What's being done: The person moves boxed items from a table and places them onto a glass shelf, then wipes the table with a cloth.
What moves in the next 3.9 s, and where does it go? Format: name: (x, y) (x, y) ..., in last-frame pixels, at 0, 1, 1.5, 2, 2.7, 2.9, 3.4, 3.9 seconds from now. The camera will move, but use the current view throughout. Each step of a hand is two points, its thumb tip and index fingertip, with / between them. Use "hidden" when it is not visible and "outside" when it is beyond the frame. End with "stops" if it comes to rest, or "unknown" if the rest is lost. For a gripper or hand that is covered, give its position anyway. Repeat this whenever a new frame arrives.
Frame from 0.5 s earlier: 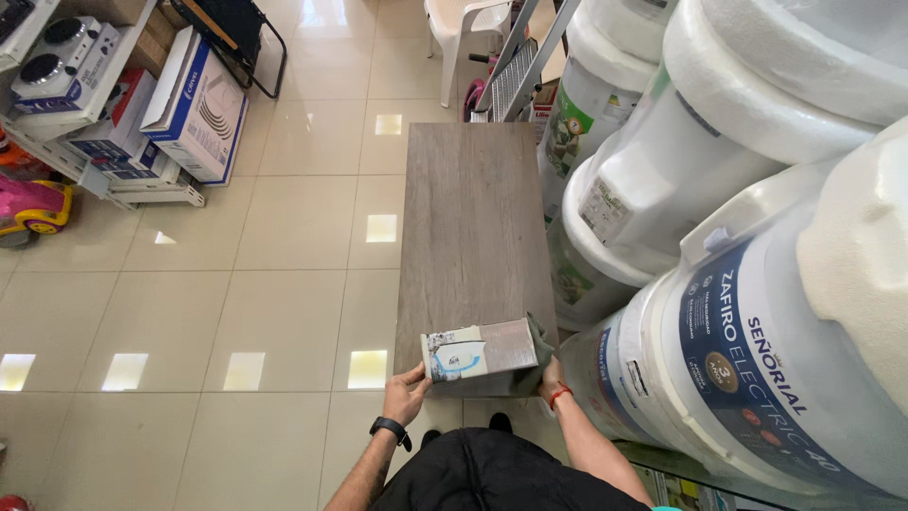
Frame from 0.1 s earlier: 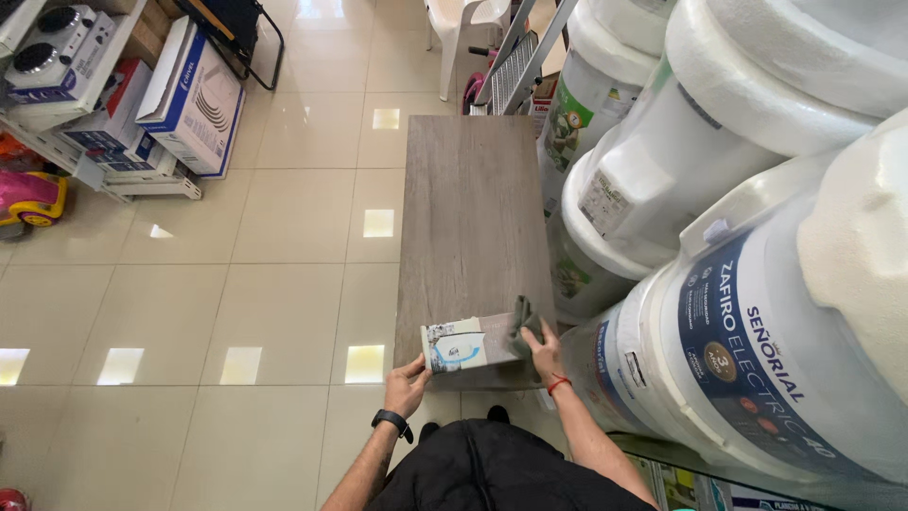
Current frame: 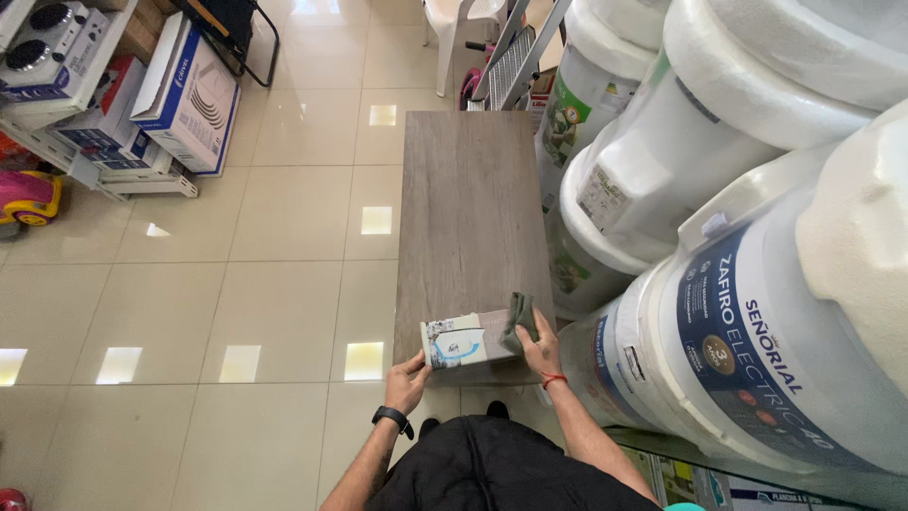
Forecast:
small cardboard box with blue faucet picture: (471, 342) (473, 339) (469, 337) (422, 285) (400, 244) (405, 245) (409, 260) (409, 260)
dark green cloth: (518, 322) (507, 321) (528, 323) (532, 334) (524, 333) (526, 332) (537, 347) (537, 347)
left hand: (434, 364)/(428, 344) (432, 380)/(443, 322) (434, 382)/(440, 329) (435, 337)/(400, 303) (424, 292)/(384, 265) (430, 292)/(386, 263) (525, 409)/(508, 396) (545, 466)/(530, 460)
right hand: (516, 324)/(529, 304) (486, 333)/(496, 308) (534, 323)/(543, 311) (511, 365)/(518, 332) (514, 372)/(512, 332) (512, 367)/(515, 330) (498, 353)/(464, 363) (531, 409)/(498, 403)

